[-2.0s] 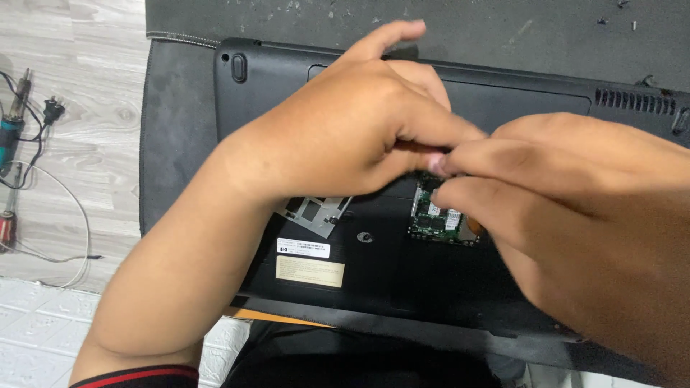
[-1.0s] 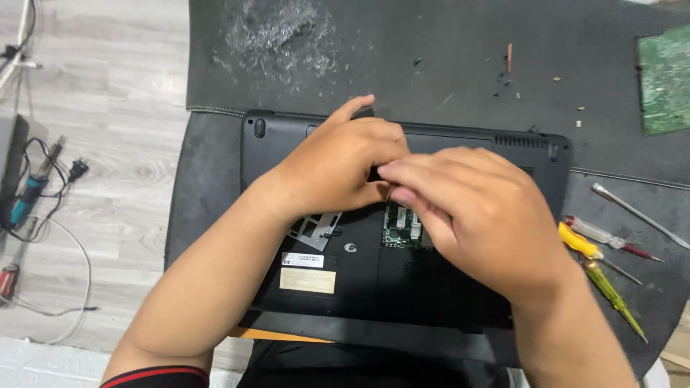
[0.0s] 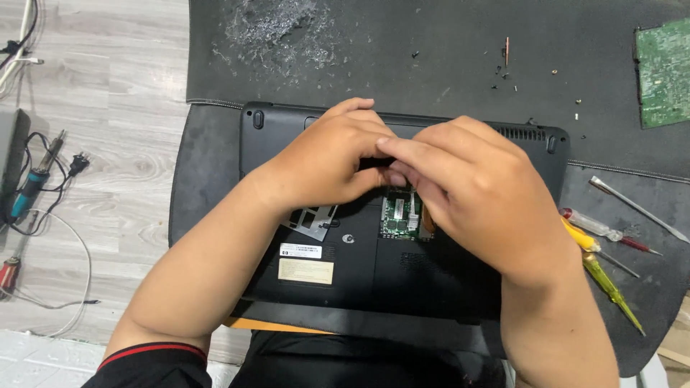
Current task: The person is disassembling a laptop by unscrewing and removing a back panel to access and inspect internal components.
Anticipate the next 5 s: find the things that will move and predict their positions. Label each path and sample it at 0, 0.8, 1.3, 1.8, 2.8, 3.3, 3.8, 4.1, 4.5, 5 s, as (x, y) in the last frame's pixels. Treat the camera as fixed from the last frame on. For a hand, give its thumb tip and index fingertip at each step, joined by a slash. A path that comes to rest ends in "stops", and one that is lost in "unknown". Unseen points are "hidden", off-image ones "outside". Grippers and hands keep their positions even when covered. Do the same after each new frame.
left hand: (397, 177)/(398, 179) (387, 179)/(390, 175) (391, 181)/(367, 172) (408, 194)/(396, 177) (400, 177)/(409, 169) (371, 165)/(393, 173) (371, 168)/(382, 190) (390, 181)/(395, 169) (393, 181)/(373, 177) (402, 169)/(393, 180)
right hand: (400, 160)/(382, 141) (383, 178)/(390, 162) (383, 188)/(385, 165) (386, 181)/(410, 183) (433, 166)/(397, 155) (423, 166)/(381, 161) (423, 190)/(385, 194) (413, 174)/(385, 164) (386, 186)/(385, 179) (421, 169)/(386, 166)

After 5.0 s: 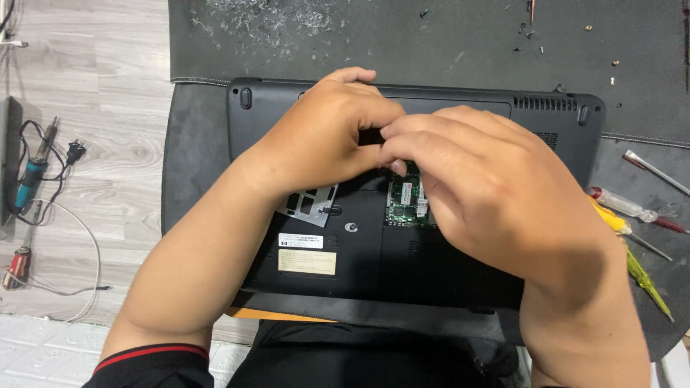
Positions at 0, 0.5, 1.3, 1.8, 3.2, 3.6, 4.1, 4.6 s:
small black screwdriver with blue cap: hidden hidden hidden (441, 155) hidden hidden hidden (402, 156)
left hand: (408, 151)/(397, 164) (394, 153)/(405, 161) (379, 80)/(395, 69) (360, 73)/(370, 68) (358, 81)/(373, 79) (360, 85)/(375, 84) stops
right hand: (429, 152)/(388, 150) (424, 156)/(376, 166) (418, 157)/(387, 155) (444, 149)/(439, 143) (421, 177)/(392, 178) (444, 159)/(391, 143) (434, 168)/(395, 154) (418, 143)/(435, 152)

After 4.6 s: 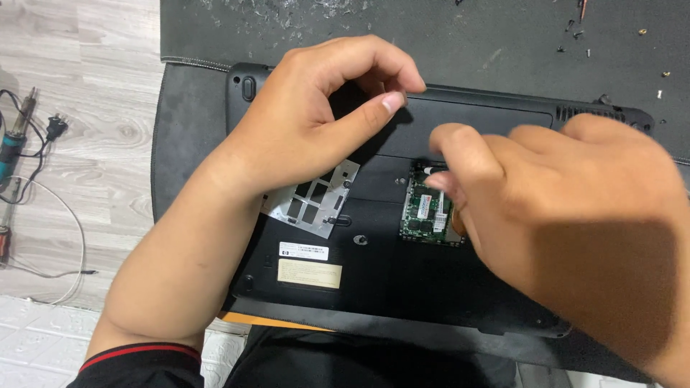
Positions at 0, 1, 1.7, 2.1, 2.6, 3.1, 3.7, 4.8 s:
small black screwdriver with blue cap: (433, 170) hidden (443, 170) hidden hidden hidden hidden (452, 174)
left hand: (397, 93)/(414, 91) (394, 96)/(415, 93) (397, 96)/(420, 96) (389, 144)/(418, 179) (440, 157)/(467, 160) (418, 145)/(406, 178) (422, 148)/(427, 174) (452, 187)/(425, 173)
right hand: (453, 158)/(473, 170) (452, 190)/(465, 203) (446, 162)/(424, 158) (498, 181)/(404, 168) (496, 171)/(423, 160) (484, 175)/(418, 197) (486, 154)/(444, 170) (477, 154)/(466, 138)

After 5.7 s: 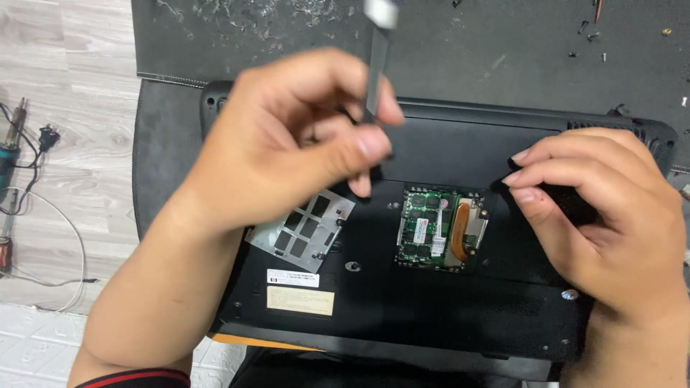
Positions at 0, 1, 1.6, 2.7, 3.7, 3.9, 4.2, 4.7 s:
small black screwdriver with blue cap: (376, 63) (475, 281) (469, 275) (409, 263) (420, 256) (422, 255) (425, 253) (419, 276)
left hand: (389, 145)/(392, 117) (277, 54)/(279, 63) (289, 55)/(292, 90) (336, 82)/(332, 114) unknown
right hand: (520, 180)/(513, 181) (478, 296)/(478, 276) (473, 287)/(485, 275) (439, 284)/(401, 270) (453, 279)/(432, 303) (445, 277)/(465, 313) (446, 274)/(462, 302) (426, 339)/(395, 298)

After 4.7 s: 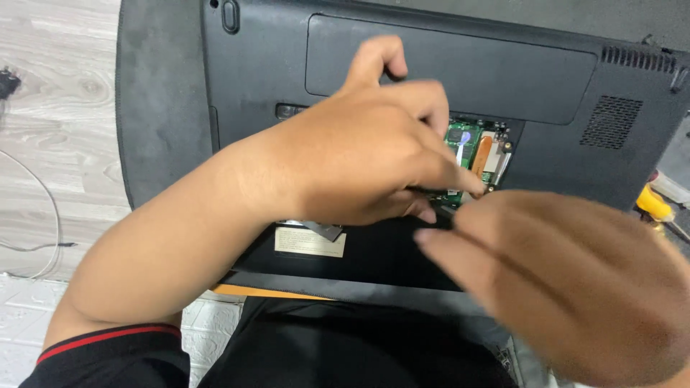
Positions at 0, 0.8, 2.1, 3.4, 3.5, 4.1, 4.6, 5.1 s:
small black screwdriver with blue cap: (437, 217) (428, 258) (457, 240) (452, 216) (441, 211) (454, 199) (452, 227) (458, 225)
left hand: (438, 205)/(457, 207) (415, 218)/(409, 237) (420, 206)/(419, 223) (440, 233)/(428, 204) (436, 234)/(432, 214) (433, 210)/(413, 208) (435, 225)/(432, 217) (444, 224)/(447, 221)
right hand: (463, 265)/(425, 229) (441, 261)/(425, 247) (467, 211)/(434, 218) (444, 220)/(438, 194) (458, 209)/(439, 199) (454, 229)/(439, 192) (452, 246)/(426, 228) (475, 222)/(442, 210)

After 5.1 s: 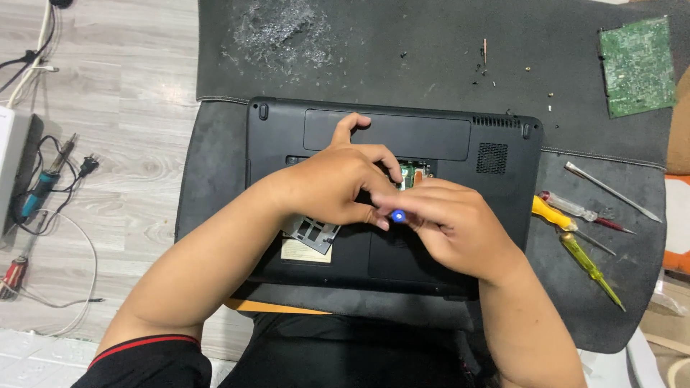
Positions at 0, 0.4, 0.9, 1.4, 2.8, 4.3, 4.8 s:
small black screwdriver with blue cap: (397, 216) (389, 218) (400, 213) (390, 207) (402, 199) hidden (398, 216)
left hand: (392, 221)/(394, 219) (393, 236)/(383, 211) (392, 225)/(379, 205) (391, 225)/(379, 206) (389, 206)/(395, 209) (383, 206)/(383, 221) (385, 204)/(389, 219)
right hand: (404, 210)/(378, 199) (383, 223)/(376, 216) (389, 211)/(379, 215) (382, 216)/(372, 205) (393, 207)/(389, 201) (393, 215)/(383, 216) (399, 210)/(382, 208)

